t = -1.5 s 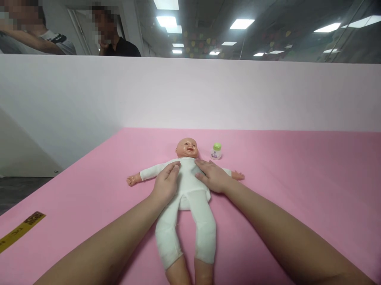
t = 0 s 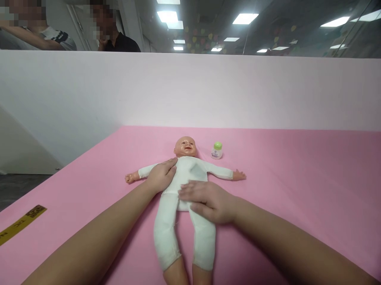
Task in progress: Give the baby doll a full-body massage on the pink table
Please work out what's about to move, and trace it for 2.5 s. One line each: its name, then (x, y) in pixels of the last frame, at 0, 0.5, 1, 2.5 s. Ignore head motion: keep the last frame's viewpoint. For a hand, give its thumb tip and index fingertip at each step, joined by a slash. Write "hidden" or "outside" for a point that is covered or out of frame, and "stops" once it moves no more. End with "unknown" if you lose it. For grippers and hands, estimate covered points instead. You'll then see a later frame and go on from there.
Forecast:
left hand: (176, 167)/(178, 158) (177, 168)/(179, 159) (183, 191)/(190, 186) (176, 167)/(178, 160)
right hand: (190, 209)/(176, 200) (198, 171)/(196, 160) (199, 171)/(197, 161) (190, 185)/(185, 169)

